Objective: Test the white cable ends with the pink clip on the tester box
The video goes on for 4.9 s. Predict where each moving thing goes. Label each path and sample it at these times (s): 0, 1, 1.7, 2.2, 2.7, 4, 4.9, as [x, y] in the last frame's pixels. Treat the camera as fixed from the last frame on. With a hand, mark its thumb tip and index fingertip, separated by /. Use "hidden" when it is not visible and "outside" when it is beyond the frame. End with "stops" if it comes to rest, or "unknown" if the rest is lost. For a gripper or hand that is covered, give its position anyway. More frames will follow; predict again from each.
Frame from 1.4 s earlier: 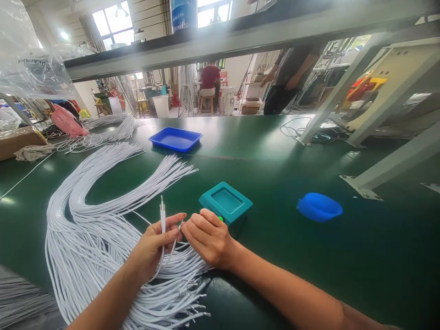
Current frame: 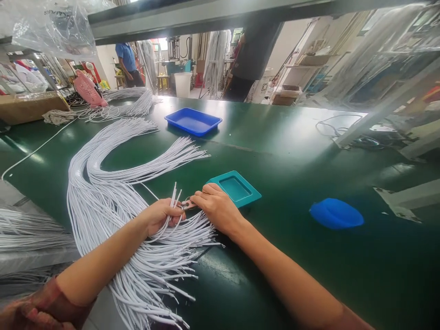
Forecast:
small bunch of white cables: [170, 211] [175, 205] [175, 200] [176, 193] [176, 199] [175, 208] [173, 208]
left hand: [185, 212]/[183, 209] [186, 210]/[187, 209] [185, 203]/[181, 208] unknown
right hand: [193, 202]/[194, 204] [198, 190]/[195, 188] [188, 200]/[187, 199] [189, 206]/[184, 200] [186, 195]/[183, 195] [197, 199]/[199, 205] [208, 186]/[207, 171]

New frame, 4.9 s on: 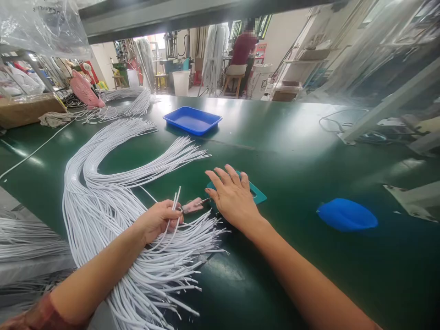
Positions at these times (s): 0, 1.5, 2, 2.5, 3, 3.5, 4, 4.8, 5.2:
small bunch of white cables: [173, 213] [174, 216] [175, 212] [173, 211] [173, 211] [175, 216] [175, 217] [183, 219] [182, 216]
left hand: [183, 214]/[180, 209] [186, 214]/[185, 219] [184, 210]/[181, 217] [185, 207]/[182, 213] [182, 209]/[185, 200] [186, 214]/[182, 206] [187, 214]/[181, 206] [196, 223]/[197, 225] [188, 217]/[186, 215]
right hand: [209, 188]/[208, 173] [189, 215]/[183, 202] [188, 202]/[185, 205] [191, 203]/[187, 210] [193, 204]/[190, 201] [197, 203]/[198, 208] [206, 190]/[205, 173] [191, 203]/[191, 207] [188, 207]/[186, 211]

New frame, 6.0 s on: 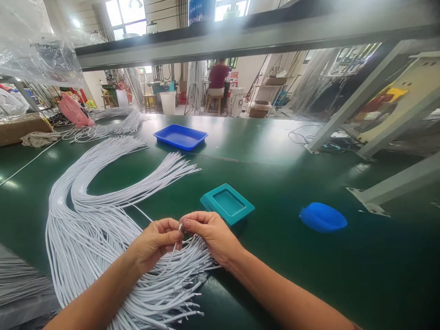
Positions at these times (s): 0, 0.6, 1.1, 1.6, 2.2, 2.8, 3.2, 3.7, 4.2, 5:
thick bunch of white cables: [161, 179] [161, 179] [161, 179] [161, 179] [161, 179] [161, 179] [166, 165] [171, 163] [171, 175] [185, 153]
left hand: [182, 234]/[181, 233] [182, 226]/[183, 212] [180, 229]/[177, 221] [184, 233]/[182, 228] [180, 234]/[179, 226] [165, 202]/[163, 183] [163, 172]/[160, 170] [169, 174]/[164, 174] [173, 173]/[170, 159] [188, 163]/[188, 161]
right hand: [183, 222]/[182, 223] [186, 220]/[183, 230] [197, 220]/[189, 219] [193, 222]/[194, 225] [204, 202]/[201, 187] [237, 195]/[230, 181] [259, 188]/[252, 182] [261, 190]/[251, 187] [259, 191]/[249, 189] [260, 191]/[248, 191]

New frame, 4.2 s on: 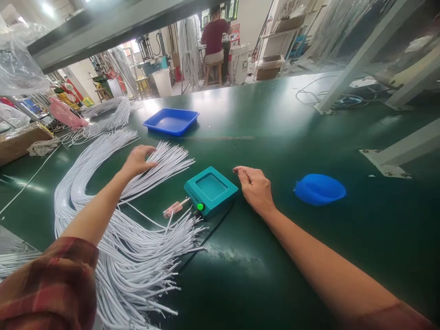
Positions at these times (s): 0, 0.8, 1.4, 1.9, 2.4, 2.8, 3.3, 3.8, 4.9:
pink test clip: [173, 209] [173, 209] [173, 209] [173, 209] [173, 209] [173, 209] [169, 211] [165, 213] [166, 215]
thick bunch of white cables: [157, 166] [165, 142] [112, 186] [114, 188] [149, 199] [151, 200] [143, 206] [114, 231] [102, 203]
left hand: [157, 164]/[154, 150] [169, 151]/[169, 150] [107, 178]/[115, 182] [126, 195]/[129, 187] [161, 213]/[164, 212] [160, 216]/[166, 211] [159, 226]/[165, 212] [123, 253]/[149, 239] [132, 216]/[136, 213]
right hand: [242, 170]/[233, 170] [244, 170]/[234, 171] [249, 159]/[239, 155] [173, 197]/[167, 200] [192, 224]/[193, 226] [179, 219]/[174, 220] [168, 215]/[162, 219] [167, 219]/[168, 227] [141, 276]/[159, 274]

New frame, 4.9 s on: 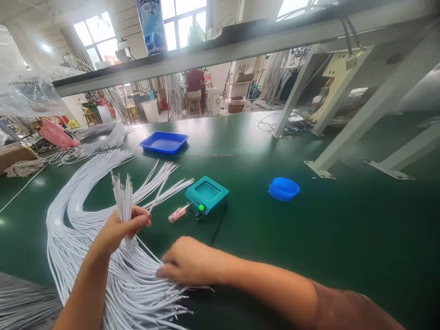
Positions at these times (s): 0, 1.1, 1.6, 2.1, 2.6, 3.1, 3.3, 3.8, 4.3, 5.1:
thick bunch of white cables: [124, 204] [156, 210] [149, 211] [147, 208] [149, 209] [150, 208] [149, 207] [152, 206] [155, 209] [147, 208]
left hand: [149, 216]/[150, 216] [169, 221]/[167, 220] [164, 218]/[165, 225] [163, 217]/[165, 222] [166, 218]/[167, 222] [166, 218]/[168, 210] [166, 217]/[167, 209] [168, 217]/[166, 211] [170, 220]/[168, 215] [164, 219]/[167, 214]
right hand: [160, 271]/[175, 271] [166, 212]/[168, 213] [163, 225]/[161, 204] [163, 212]/[165, 215] [169, 213]/[166, 219] [171, 214]/[169, 219] [172, 215]/[170, 214] [178, 212]/[179, 214] [179, 210]/[181, 213] [184, 191]/[180, 185]

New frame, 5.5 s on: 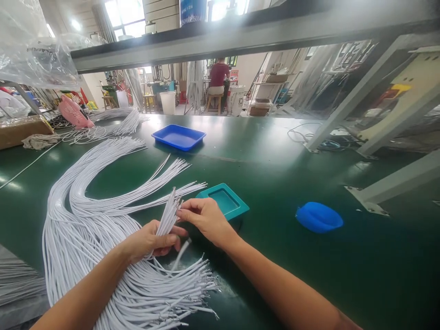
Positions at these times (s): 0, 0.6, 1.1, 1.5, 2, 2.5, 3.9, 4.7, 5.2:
thick bunch of white cables: [168, 218] [162, 213] [153, 208] [157, 212] [154, 207] [157, 210] [161, 212] [157, 211] [165, 216]
left hand: [177, 238]/[181, 240] [174, 226]/[173, 225] [168, 219]/[169, 223] [171, 226]/[171, 229] [169, 220]/[169, 225] [172, 223]/[172, 229] [174, 226]/[171, 218] [170, 225]/[169, 216] [176, 232]/[183, 232]
right hand: [178, 211]/[177, 215] [176, 213]/[176, 218] [174, 218]/[170, 209] [172, 221]/[173, 220] [176, 216]/[173, 219] [178, 218]/[176, 223] [191, 216]/[189, 216] [196, 201]/[195, 187] [181, 207]/[178, 208]

